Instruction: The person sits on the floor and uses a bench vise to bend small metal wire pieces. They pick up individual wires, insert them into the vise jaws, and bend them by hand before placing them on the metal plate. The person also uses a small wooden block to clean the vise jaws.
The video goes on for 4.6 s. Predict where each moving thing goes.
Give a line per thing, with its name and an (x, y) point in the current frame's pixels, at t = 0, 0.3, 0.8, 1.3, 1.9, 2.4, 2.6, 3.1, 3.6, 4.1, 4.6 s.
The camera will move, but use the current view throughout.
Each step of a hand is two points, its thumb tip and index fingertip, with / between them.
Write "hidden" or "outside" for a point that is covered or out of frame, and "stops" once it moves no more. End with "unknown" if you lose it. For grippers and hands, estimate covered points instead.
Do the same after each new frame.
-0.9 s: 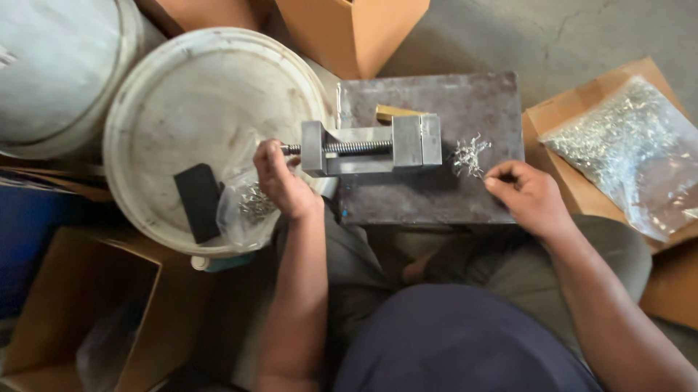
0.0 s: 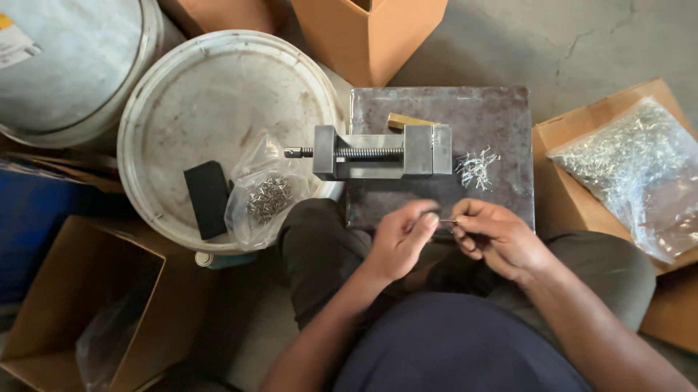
small metal wire piece: (446, 221) (447, 214) (433, 205) (434, 133) (435, 132) (434, 128) (434, 126) (433, 124) (434, 123) (437, 133) (437, 133)
left hand: (429, 222)/(432, 217) (441, 210)/(442, 220) (430, 198)/(429, 214) (438, 199)/(435, 194) (439, 201)/(436, 195) (438, 201)/(435, 197) (438, 202)/(436, 196) (438, 202)/(435, 198) (437, 200)/(434, 194) (445, 208)/(437, 204) (474, 220)/(461, 208)
right hand: (463, 218)/(460, 223) (458, 212)/(453, 216) (441, 208)/(443, 202) (446, 134)/(450, 128) (444, 132)/(449, 125) (443, 127)/(448, 121) (445, 125)/(448, 121) (445, 125)/(448, 120) (445, 134)/(447, 125) (502, 188)/(504, 177) (490, 188)/(495, 186)

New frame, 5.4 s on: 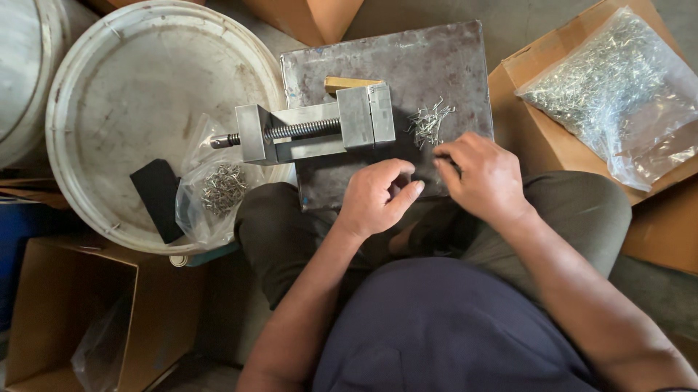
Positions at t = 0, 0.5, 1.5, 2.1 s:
small metal wire piece: (435, 157) (424, 168) (381, 94) (373, 97)
left hand: (420, 187)/(411, 173) (414, 179)/(411, 156) (408, 178)/(407, 160) (404, 173)/(402, 155)
right hand: (437, 163)/(439, 154) (434, 161)/(432, 167) (387, 96)/(387, 88) (410, 102)/(408, 92)

